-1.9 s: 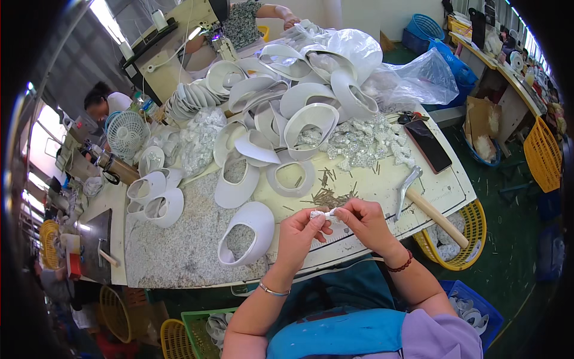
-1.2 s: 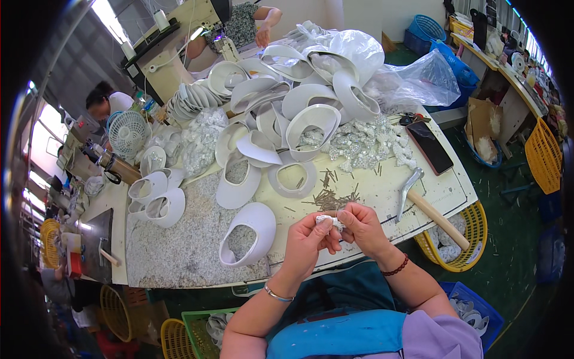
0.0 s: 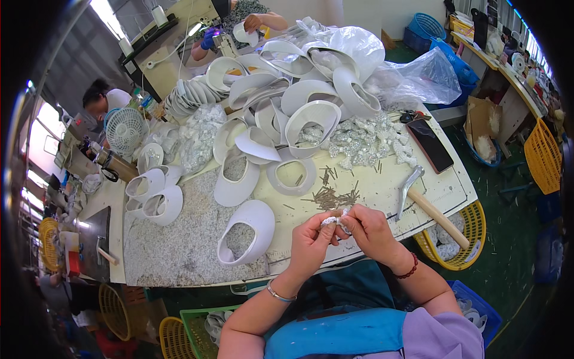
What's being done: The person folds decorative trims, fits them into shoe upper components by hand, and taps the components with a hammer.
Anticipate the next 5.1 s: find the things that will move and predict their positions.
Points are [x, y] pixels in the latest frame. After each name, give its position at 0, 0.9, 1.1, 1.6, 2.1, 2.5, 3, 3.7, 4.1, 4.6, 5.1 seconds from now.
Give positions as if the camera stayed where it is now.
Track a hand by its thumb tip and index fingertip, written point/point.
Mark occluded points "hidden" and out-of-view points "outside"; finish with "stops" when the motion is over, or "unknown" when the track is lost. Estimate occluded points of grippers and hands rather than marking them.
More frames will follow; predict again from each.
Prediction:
white shoe upper: [247, 232] [247, 232] [247, 232] [247, 232] [247, 232] [247, 232] [247, 232] [247, 232] [245, 224] [311, 225] [315, 226]
small white glittery bow trim: [335, 222] [336, 225] [335, 225] [334, 227] [334, 227] [335, 226] [327, 222] [329, 228] [325, 241] [312, 220] [313, 230]
left hand: [333, 223]/[342, 214] [337, 230]/[338, 217] [336, 229]/[338, 216] [335, 231]/[336, 216] [338, 232]/[337, 217] [335, 229]/[335, 217] [325, 223]/[328, 216] [323, 237]/[318, 225] [268, 234]/[258, 211] [286, 218]/[303, 219] [298, 227]/[311, 215]
right hand: [343, 219]/[349, 224] [340, 232]/[348, 231] [342, 226]/[347, 228] [342, 225]/[344, 226] [338, 233]/[346, 230] [341, 230]/[348, 228] [335, 226]/[337, 214] [336, 221]/[332, 213] [326, 235]/[320, 228] [319, 219]/[317, 208] [315, 236]/[312, 230]

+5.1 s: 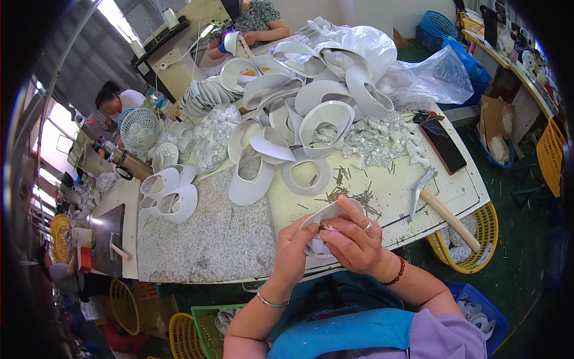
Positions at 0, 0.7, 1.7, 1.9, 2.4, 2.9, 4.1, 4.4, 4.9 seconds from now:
white shoe upper: [328, 226] [332, 229] [339, 226] [337, 226] [340, 229] [340, 228] [336, 229] [336, 229] [349, 226]
small white glittery bow trim: [326, 230] [330, 237] [346, 238] [348, 239] [344, 244] [347, 240] [346, 239] [344, 238] hidden
left hand: [311, 226]/[325, 215] [311, 226]/[327, 223] [328, 240]/[339, 219] [333, 243]/[336, 227] [333, 242]/[333, 232] [332, 240]/[333, 232] [329, 241]/[327, 229] [328, 241]/[326, 233] [334, 250]/[335, 227]
right hand: [328, 236]/[325, 230] [334, 245]/[331, 239] [342, 239]/[349, 220] [340, 239]/[347, 222] [342, 236]/[344, 230] [341, 248]/[343, 233] [340, 239]/[341, 228] [340, 236]/[340, 226] [342, 235]/[346, 228]

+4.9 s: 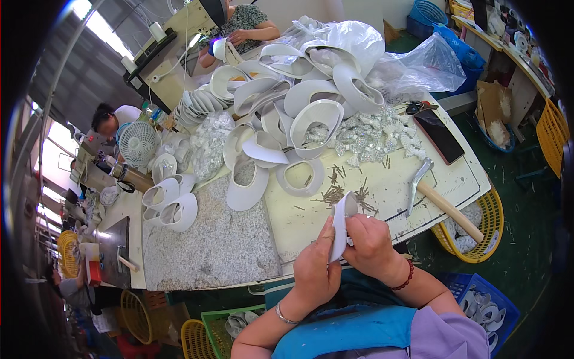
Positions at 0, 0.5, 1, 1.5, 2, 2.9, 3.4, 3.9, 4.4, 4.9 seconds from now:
left hand: [331, 249]/[329, 226] [335, 257]/[338, 226] [334, 253]/[335, 226] [328, 249]/[329, 226] [336, 247]/[333, 226] [333, 242]/[331, 222] [330, 241]/[329, 221] [332, 240]/[332, 219] [331, 236]/[332, 218] [334, 235]/[333, 219]
right hand: [338, 234]/[342, 227] [343, 237]/[348, 228] [345, 231]/[345, 219] [348, 239]/[341, 219] [352, 236]/[346, 221] [349, 238]/[346, 232] [346, 241]/[344, 238] [347, 238]/[346, 234] [348, 235]/[346, 232] [349, 232]/[348, 228]

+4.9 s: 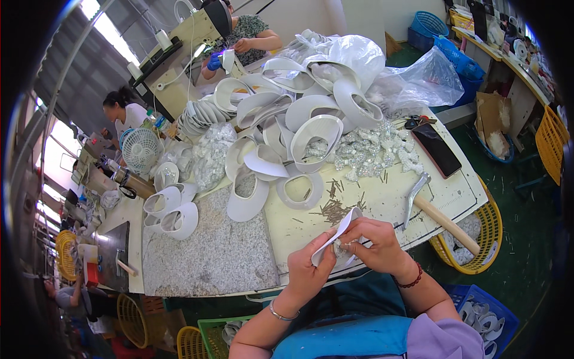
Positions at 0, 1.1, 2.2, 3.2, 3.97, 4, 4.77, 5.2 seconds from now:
white shoe upper: [335, 236] [340, 238] [259, 248] [240, 253] [244, 254] [246, 253] stops
wooden-handled hammer: [439, 215] [439, 215] [439, 215] [439, 215] [439, 215] [439, 215] [371, 233] [287, 260]
left hand: [332, 247]/[331, 231] [337, 251]/[338, 231] [260, 272]/[258, 260] [253, 277]/[244, 263] [255, 276]/[247, 263] [255, 276]/[248, 262] [258, 275]/[249, 260] [260, 275]/[250, 259]
right hand: [347, 244]/[345, 241] [348, 245]/[348, 239] [331, 246]/[331, 240] [254, 259]/[258, 256] [370, 229]/[364, 216] [391, 221]/[385, 208] [361, 208]/[354, 216] [272, 234]/[273, 248]

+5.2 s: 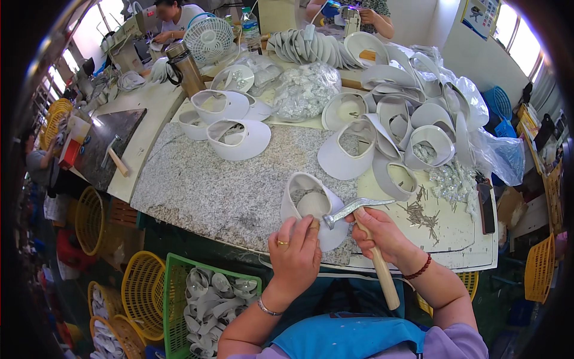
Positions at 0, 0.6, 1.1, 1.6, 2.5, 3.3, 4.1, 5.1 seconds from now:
right hand: [359, 207]/[347, 221] [357, 207]/[350, 224] [346, 219]/[347, 220] [349, 224]/[347, 216] [351, 227]/[344, 219] [346, 230]/[341, 220] stops

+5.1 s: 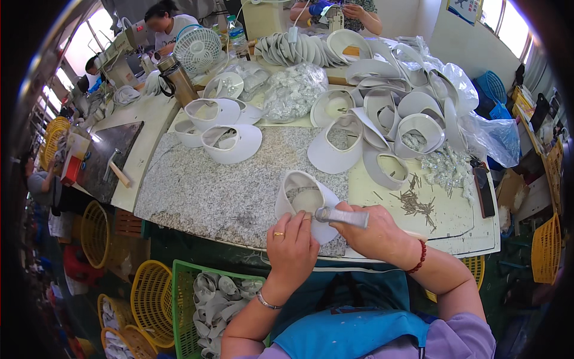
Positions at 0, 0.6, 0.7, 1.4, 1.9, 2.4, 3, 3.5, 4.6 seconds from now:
white shoe upper: [308, 206] [309, 203] [311, 202] [240, 105] [238, 91] stops
white shoe upper: [336, 144] [336, 144] [336, 144] [336, 144] [334, 151] [340, 180] [335, 188] stops
wooden-handled hammer: [361, 226] [359, 228] [357, 230] [459, 246] [476, 248] [479, 235] stops
small white glittery bow trim: hidden hidden hidden hidden hidden hidden hidden [421, 166] [434, 176]
left hand: [308, 237]/[308, 215] [308, 234]/[302, 208] [309, 232]/[305, 206] [267, 138]/[264, 116] [339, 180]/[343, 157] [349, 205]/[360, 186] [408, 201]/[410, 189] [417, 179]/[415, 175] [427, 181]/[427, 178]
right hand: [336, 223]/[333, 214] [331, 228]/[333, 215] [333, 231]/[332, 221] [447, 237]/[448, 232] [462, 234]/[466, 226] [445, 221]/[448, 213] [412, 211]/[416, 212] [412, 213]/[414, 211] [432, 199]/[432, 200]

